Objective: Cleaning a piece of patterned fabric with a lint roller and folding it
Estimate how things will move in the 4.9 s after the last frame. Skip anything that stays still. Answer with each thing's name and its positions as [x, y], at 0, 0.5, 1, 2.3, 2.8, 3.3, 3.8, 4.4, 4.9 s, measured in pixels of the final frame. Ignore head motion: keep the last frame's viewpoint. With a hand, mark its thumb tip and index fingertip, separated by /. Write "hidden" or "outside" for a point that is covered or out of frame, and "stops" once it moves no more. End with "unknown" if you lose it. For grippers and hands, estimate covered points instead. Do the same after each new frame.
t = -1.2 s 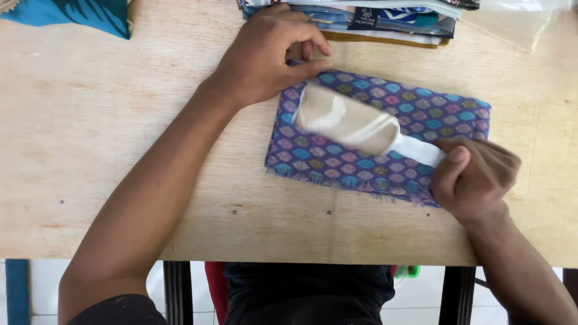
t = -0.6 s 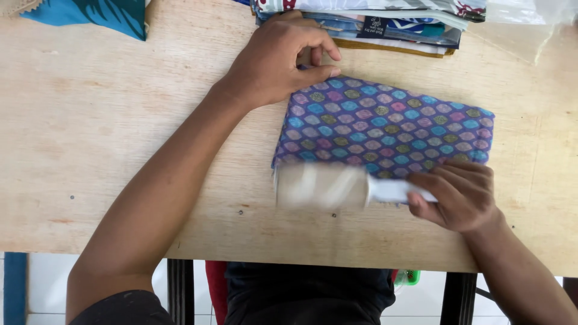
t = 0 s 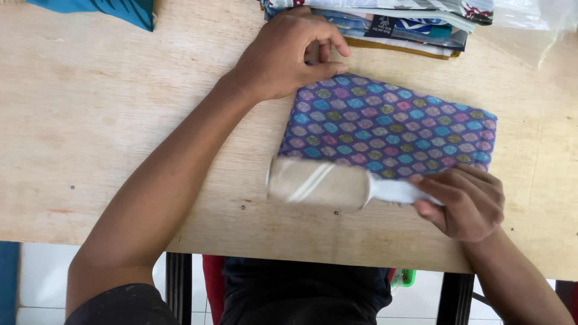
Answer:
lint roller with white handle: [345, 185] [377, 156] [416, 153] [541, 61] outside hidden hidden hidden hidden
purple patterned fabric: [388, 134] [388, 134] [388, 134] [388, 134] [388, 134] [382, 143] [384, 150] [383, 138] [383, 143]
left hand: [345, 69]/[344, 57] [338, 30]/[354, 13] [352, 153]/[361, 88] [342, 157]/[352, 93] [276, 95]/[311, 61] [303, 106]/[323, 95] [301, 104]/[313, 101] [293, 102]/[314, 85] [309, 79]/[326, 75]
right hand: [414, 198]/[422, 181] [493, 167]/[455, 169] [431, 222]/[451, 194] [560, 108]/outside outside [474, 88]/[465, 69] [278, 173]/[292, 132] [343, 184]/[336, 151] [346, 163]/[348, 177]

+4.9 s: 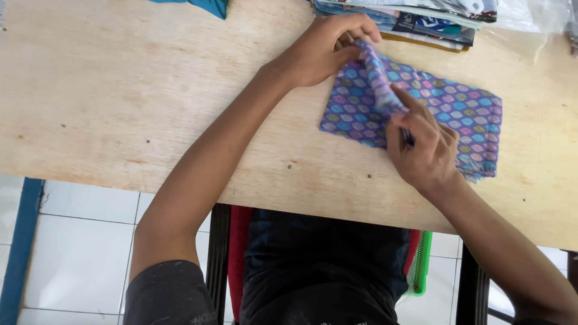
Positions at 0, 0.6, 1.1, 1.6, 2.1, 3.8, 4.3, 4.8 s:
purple patterned fabric: [415, 113] [414, 113] [426, 111] [552, 101] [470, 156] [445, 131] [443, 127] [405, 150]
left hand: [362, 50]/[378, 44] [364, 46]/[364, 22] [370, 43]/[379, 34] [550, 33]/outside outside unknown
right hand: [395, 112]/[399, 120] [329, 139]/[356, 139] [353, 142]/[379, 131] outside outside [517, 68]/[508, 85] [518, 64]/[510, 79] [490, 80]/[490, 76]

